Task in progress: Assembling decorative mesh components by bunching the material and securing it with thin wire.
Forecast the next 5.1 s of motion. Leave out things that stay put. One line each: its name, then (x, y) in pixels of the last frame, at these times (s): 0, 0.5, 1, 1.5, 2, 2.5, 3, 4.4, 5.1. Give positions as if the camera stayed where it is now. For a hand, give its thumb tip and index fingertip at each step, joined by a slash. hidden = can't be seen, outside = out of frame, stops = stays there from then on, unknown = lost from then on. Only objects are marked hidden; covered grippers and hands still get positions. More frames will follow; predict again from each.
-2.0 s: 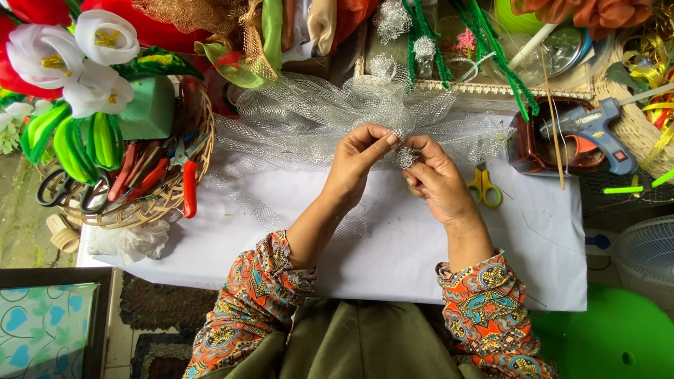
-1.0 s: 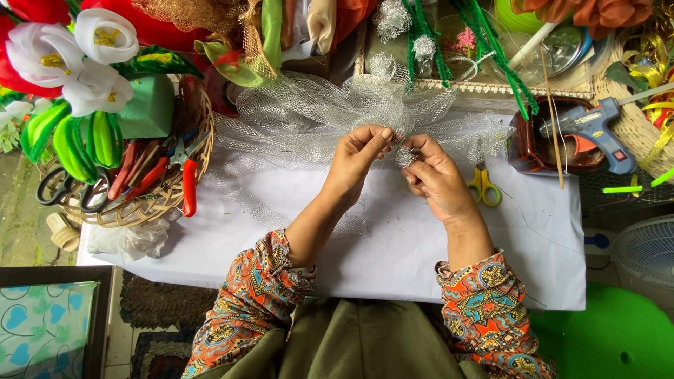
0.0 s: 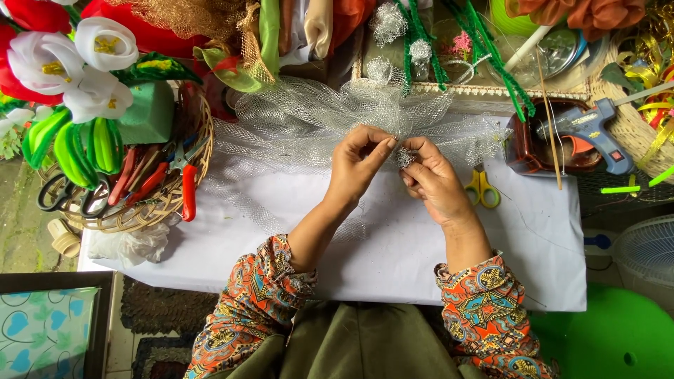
small silver mesh bunch on thin wire: (403, 157) (403, 157) (405, 154) (407, 150) (406, 148) (409, 150) (406, 142) (401, 149) (402, 148)
left hand: (393, 140)/(392, 140) (396, 144)/(393, 138) (403, 149)/(399, 148) (399, 143)/(398, 145) (398, 144)/(399, 141) (400, 146)/(403, 136) (393, 143)/(397, 132) (410, 155)/(408, 134) (401, 153)/(408, 131)
right hand: (404, 164)/(400, 147) (404, 165)/(401, 147) (407, 161)/(413, 150) (409, 156)/(405, 153) (409, 155)/(409, 152) (414, 155)/(411, 152) (422, 146)/(419, 143) (412, 153)/(409, 155) (412, 156)/(409, 158)

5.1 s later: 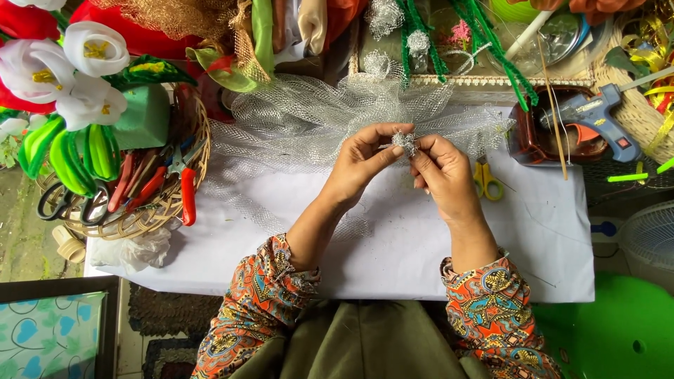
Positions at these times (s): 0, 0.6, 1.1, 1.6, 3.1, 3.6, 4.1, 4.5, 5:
left hand: (402, 148)/(408, 126) (394, 137)/(400, 130) (409, 149)/(405, 133) (405, 146)/(408, 136) (399, 142)/(405, 124) (392, 133)/(399, 120) (406, 147)/(401, 131) (402, 147)/(402, 130) (399, 146)/(403, 124)

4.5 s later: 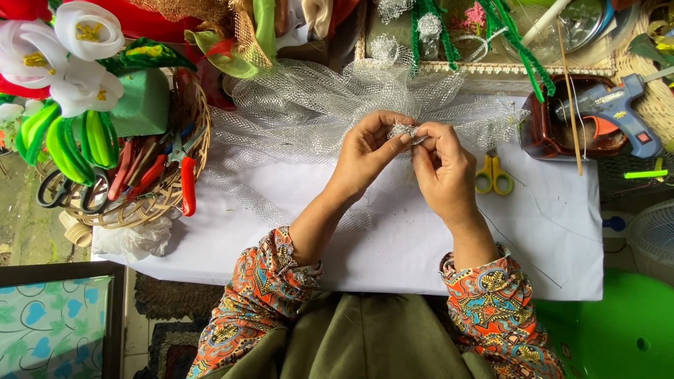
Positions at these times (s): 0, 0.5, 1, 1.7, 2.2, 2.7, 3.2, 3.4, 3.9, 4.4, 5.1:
left hand: (409, 138)/(409, 120) (405, 137)/(410, 114) (406, 132)/(412, 115) (405, 137)/(408, 114) (392, 117)/(407, 120) (398, 123)/(394, 123) (388, 117)/(388, 116) (384, 115)/(384, 114) (399, 127)/(398, 126) (406, 128)/(407, 126) (403, 132)/(404, 130)
right hand: (421, 145)/(420, 135) (420, 146)/(419, 136) (423, 145)/(415, 135) (426, 146)/(421, 135) (427, 145)/(422, 134) (421, 146)/(422, 140) (419, 143)/(433, 140) (413, 141)/(417, 143) stops

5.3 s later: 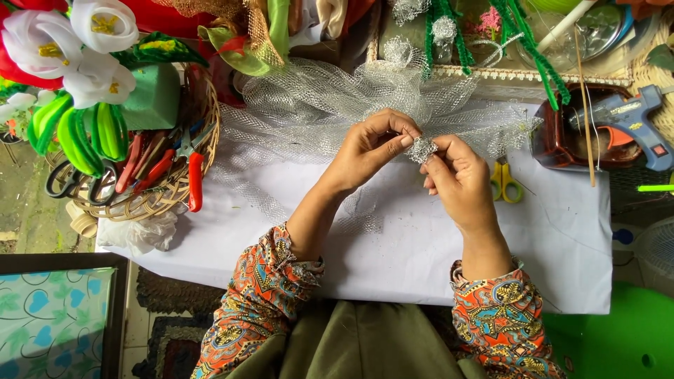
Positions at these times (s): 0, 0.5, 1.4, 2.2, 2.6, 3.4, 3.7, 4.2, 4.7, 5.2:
left hand: (415, 140)/(419, 138) (413, 135)/(416, 131) (416, 136)/(416, 134) (416, 138)/(418, 137) (407, 128)/(409, 127) (423, 142)/(424, 137) (402, 126)/(405, 122) (419, 147)/(412, 124) (412, 133)/(418, 125) (417, 139)/(417, 124)
right hand: (431, 158)/(426, 155) (435, 149)/(433, 147) (428, 149)/(429, 144) (429, 154)/(430, 152) (421, 149)/(426, 145) (434, 147)/(431, 150) (425, 152)/(440, 139) (434, 148)/(432, 147) stops

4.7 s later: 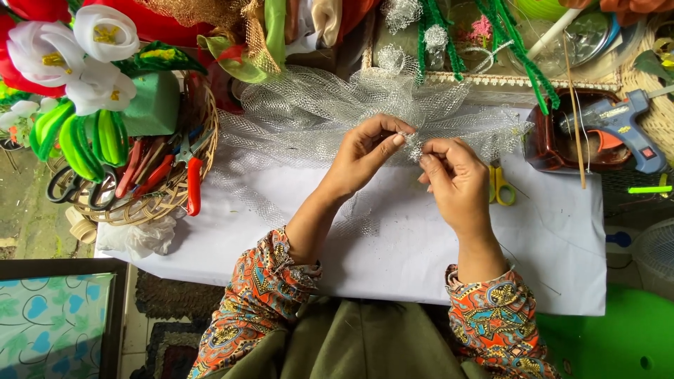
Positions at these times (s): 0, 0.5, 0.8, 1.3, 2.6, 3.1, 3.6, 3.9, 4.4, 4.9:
left hand: (405, 137)/(411, 129) (410, 143)/(411, 128) (415, 146)/(413, 124) (396, 126)/(404, 123) (385, 116)/(402, 125) (401, 130)/(398, 127) (412, 141)/(407, 132) (404, 138)/(402, 132) stops

